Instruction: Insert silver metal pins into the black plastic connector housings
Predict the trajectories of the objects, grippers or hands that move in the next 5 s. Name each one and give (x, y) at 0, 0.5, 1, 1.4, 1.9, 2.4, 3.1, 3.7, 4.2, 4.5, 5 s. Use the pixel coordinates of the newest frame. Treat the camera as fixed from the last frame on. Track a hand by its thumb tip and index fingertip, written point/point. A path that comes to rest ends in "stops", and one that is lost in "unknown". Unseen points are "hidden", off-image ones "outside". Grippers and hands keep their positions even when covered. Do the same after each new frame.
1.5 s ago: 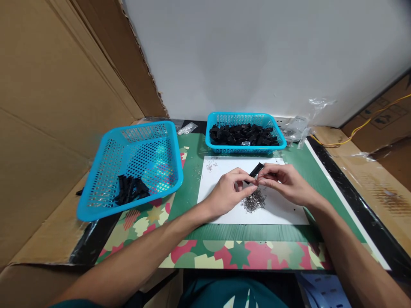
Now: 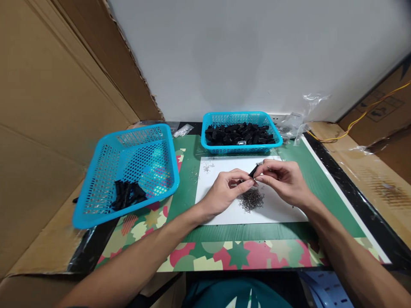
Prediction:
black plastic connector housing: (253, 172) (251, 168) (241, 168) (242, 170) (250, 175) (237, 169) (231, 163) (236, 162) (239, 163) stops
left hand: (256, 181)/(256, 186) (254, 178)/(250, 183) (244, 177)/(250, 176) (240, 176)/(248, 178) (250, 187)/(252, 179) (244, 180)/(241, 176) (238, 167)/(237, 171) (242, 169)/(239, 173) (245, 170)/(241, 174) stops
right hand: (255, 176)/(255, 181) (254, 175)/(253, 176) (253, 184)/(255, 190) (252, 191)/(253, 195) (227, 171)/(225, 169) (216, 167)/(217, 167) (265, 171)/(267, 174) (265, 171)/(266, 176) (272, 157)/(274, 162) (272, 165)/(272, 169) (274, 163)/(276, 167)

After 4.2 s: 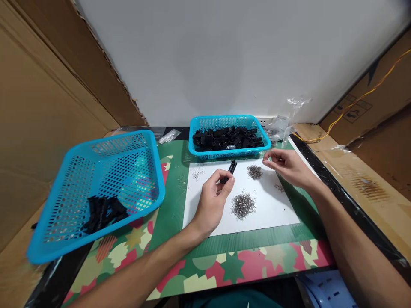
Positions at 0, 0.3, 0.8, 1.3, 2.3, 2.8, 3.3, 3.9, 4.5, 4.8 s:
black plastic connector housing: (230, 170) (231, 171) (232, 171) (241, 174) (243, 178) (238, 173) (239, 173) (238, 172) (240, 186) (240, 187)
left hand: (236, 178)/(232, 182) (236, 179)/(233, 182) (238, 180)/(235, 183) (245, 185)/(245, 187) (248, 187)/(241, 189) (244, 183)/(238, 189) (240, 181)/(239, 189) (240, 182)/(242, 188) (247, 190)/(245, 185) (247, 192)/(246, 186)
right hand: (263, 162)/(265, 167) (263, 170)/(263, 173) (265, 168)/(267, 171) (246, 184)/(246, 184) (245, 189)/(244, 190) (246, 188)/(242, 188) (247, 186)/(243, 189) (246, 182)/(245, 184) (251, 181)/(254, 185) (251, 185)/(251, 188)

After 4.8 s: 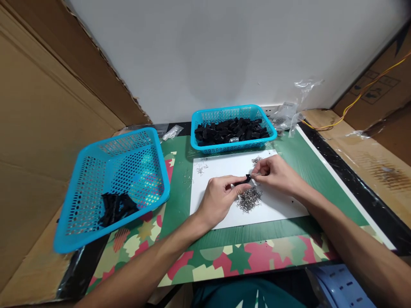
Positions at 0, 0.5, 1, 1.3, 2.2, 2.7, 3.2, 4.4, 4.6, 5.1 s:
black plastic connector housing: (244, 180) (245, 179) (246, 179) (245, 179) (250, 180) (249, 179) (236, 161) hidden hidden hidden
left hand: (251, 184)/(250, 179) (249, 183)/(251, 181) (247, 183)/(250, 180) (248, 184)/(248, 179) (250, 187)/(249, 181) (247, 183)/(248, 179) (242, 167)/(240, 160) (157, 134)/(158, 134) (117, 183)/(116, 180) (116, 204)/(104, 206)
right hand: (256, 177)/(255, 180) (253, 176)/(254, 180) (255, 171)/(255, 177) (257, 161)/(251, 162) (247, 163)/(255, 166) (248, 164)/(254, 168) (263, 151)/(257, 148) (268, 157)/(258, 152) (265, 159)/(255, 154) (269, 155)/(257, 156)

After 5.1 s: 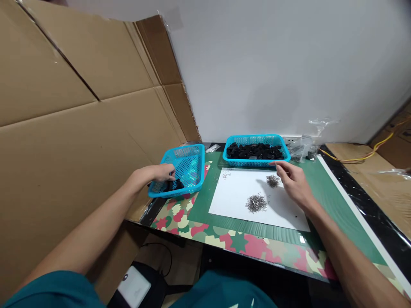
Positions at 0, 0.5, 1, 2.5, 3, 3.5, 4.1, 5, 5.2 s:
black plastic connector housing: hidden (172, 170) (242, 174) (252, 173) (252, 173) (250, 175) (252, 170) stops
left hand: (176, 181)/(170, 180) (180, 164)/(178, 167) (243, 160)/(247, 165) (248, 173)/(255, 168) (250, 173)/(249, 180) (250, 171)/(251, 175) (254, 181)/(257, 175) (255, 185)/(252, 177) (255, 187)/(252, 178)
right hand: (274, 167)/(268, 168) (271, 192)/(271, 194) (268, 191)/(270, 197) (263, 170)/(269, 173) (261, 173)/(265, 177) (261, 172)/(264, 174) (258, 178)/(257, 179) (258, 183)/(254, 183) (258, 184)/(255, 186)

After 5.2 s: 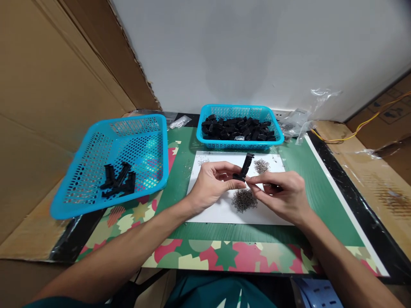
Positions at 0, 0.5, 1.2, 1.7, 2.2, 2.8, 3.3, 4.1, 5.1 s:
black plastic connector housing: (245, 168) (251, 173) (244, 174) (242, 177) (244, 177) (239, 180) (239, 179) (227, 154) (242, 166)
left hand: (250, 190)/(243, 174) (250, 189)/(247, 177) (248, 178)/(246, 168) (239, 180)/(241, 175) (238, 181)/(240, 177) (238, 182)/(240, 177) (239, 182)/(237, 182) (225, 159)/(219, 160) (243, 178)/(243, 176)
right hand: (253, 184)/(248, 187) (250, 188)/(249, 194) (255, 177)/(248, 179) (252, 174)/(239, 167) (253, 169)/(252, 170) (245, 176)/(247, 173) (246, 176)/(245, 177) (261, 162)/(256, 164) (253, 179)/(251, 181)

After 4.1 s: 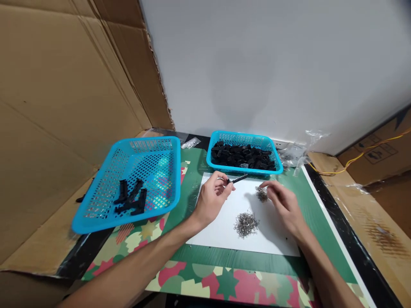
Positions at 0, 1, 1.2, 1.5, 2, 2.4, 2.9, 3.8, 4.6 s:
black plastic connector housing: (236, 180) (250, 193) (259, 206) (268, 226) (252, 193) (253, 194) (249, 190) (249, 191) (250, 204)
left hand: (235, 184)/(229, 184) (251, 204)/(250, 202) (255, 219)/(258, 218) (256, 237)/(267, 238) (250, 205)/(256, 207) (251, 205)/(257, 209) (254, 207)/(251, 203) (250, 205)/(252, 207) (252, 211)/(253, 206)
right hand: (267, 190)/(261, 190) (258, 204)/(255, 206) (259, 201)/(256, 201) unknown

